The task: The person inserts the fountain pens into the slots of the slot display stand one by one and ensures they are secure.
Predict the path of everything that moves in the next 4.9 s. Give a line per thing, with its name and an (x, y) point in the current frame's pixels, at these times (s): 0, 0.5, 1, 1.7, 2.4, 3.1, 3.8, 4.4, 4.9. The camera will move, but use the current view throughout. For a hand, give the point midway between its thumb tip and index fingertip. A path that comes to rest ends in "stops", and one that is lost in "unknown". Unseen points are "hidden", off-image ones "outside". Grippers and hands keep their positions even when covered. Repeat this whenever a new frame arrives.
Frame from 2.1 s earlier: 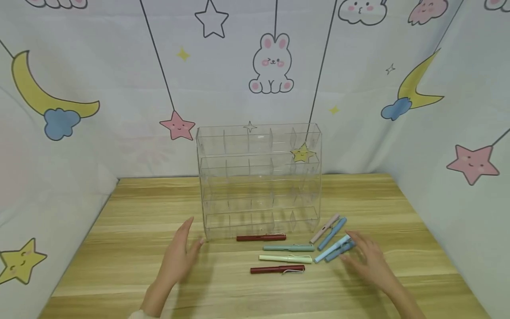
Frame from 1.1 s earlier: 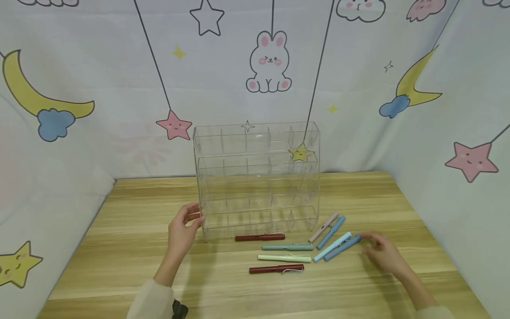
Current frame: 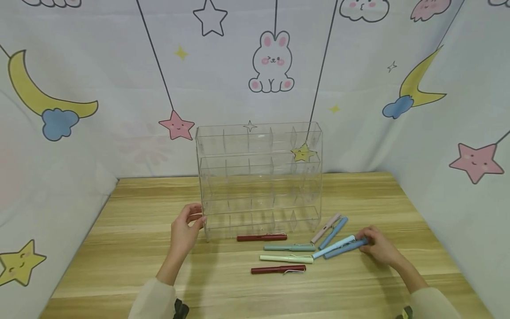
blue fountain pen: (347, 248) (346, 250) (347, 248) (330, 229) (292, 218) (252, 218) (231, 223) (228, 223) (226, 223)
right hand: (351, 242) (352, 245) (355, 246) (340, 229) (303, 218) (262, 217) (238, 220) (232, 218) (238, 219)

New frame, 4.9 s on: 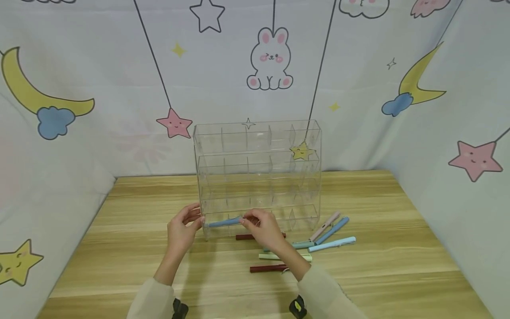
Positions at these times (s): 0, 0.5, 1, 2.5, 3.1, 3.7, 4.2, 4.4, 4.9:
light blue fountain pen: (332, 244) (332, 244) (332, 244) (332, 244) (332, 244) (334, 245) (329, 239) (318, 232) (281, 220)
right hand: (236, 218) (237, 218) (258, 224) (331, 242) (338, 240) (339, 242) (338, 239) (328, 234) (290, 221)

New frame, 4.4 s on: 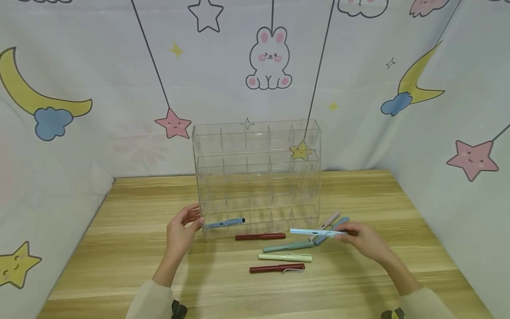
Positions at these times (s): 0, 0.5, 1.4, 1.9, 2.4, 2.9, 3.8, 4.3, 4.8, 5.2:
light blue fountain pen: (318, 232) (280, 221) (251, 220) stops
right hand: (327, 233) (289, 221) (256, 219) (254, 217) (261, 217) (260, 217) (283, 216) (322, 222) (332, 226) (331, 226)

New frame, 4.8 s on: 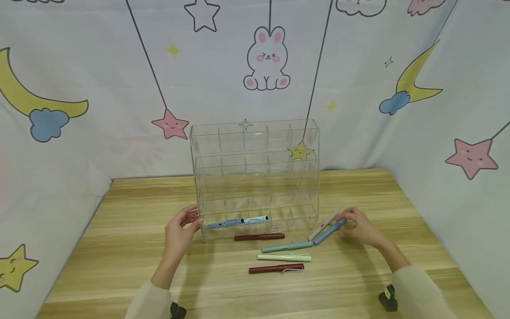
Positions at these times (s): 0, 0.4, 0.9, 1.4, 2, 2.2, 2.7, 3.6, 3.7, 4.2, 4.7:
blue fountain pen: (331, 230) (330, 231) (335, 238) (341, 243) (342, 243) (343, 243) (335, 233) (291, 218) (288, 218) (276, 218) (274, 218)
right hand: (331, 226) (330, 226) (334, 229) (340, 237) (342, 242) (344, 243) (337, 234) (294, 219) (290, 219) (275, 217) (273, 216)

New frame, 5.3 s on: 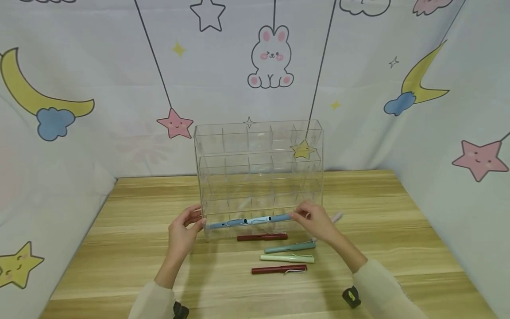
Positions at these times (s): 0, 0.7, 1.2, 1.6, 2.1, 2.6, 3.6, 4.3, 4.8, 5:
pale pink fountain pen: (336, 217) (336, 217) (336, 217) (336, 217) (327, 227) (327, 228) (335, 231) (341, 239) (338, 227) (330, 219)
right hand: (286, 216) (285, 217) (304, 213) (326, 213) (328, 221) (329, 224) (342, 234) (346, 239) (343, 230) (337, 223)

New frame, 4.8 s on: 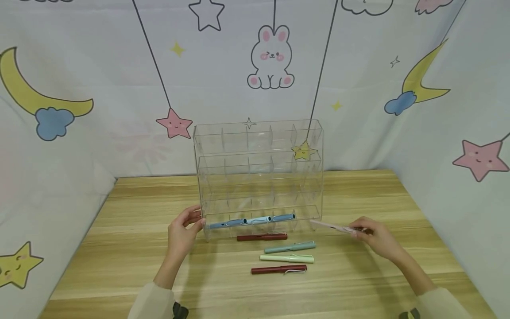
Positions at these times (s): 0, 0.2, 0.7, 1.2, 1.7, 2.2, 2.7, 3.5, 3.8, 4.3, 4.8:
pale pink fountain pen: (338, 228) (330, 220) (316, 217) (307, 216) stops
right hand: (342, 230) (336, 223) (318, 218) (307, 213) (301, 213) (306, 212) (306, 214) (304, 239) (292, 259) (290, 270) (293, 266)

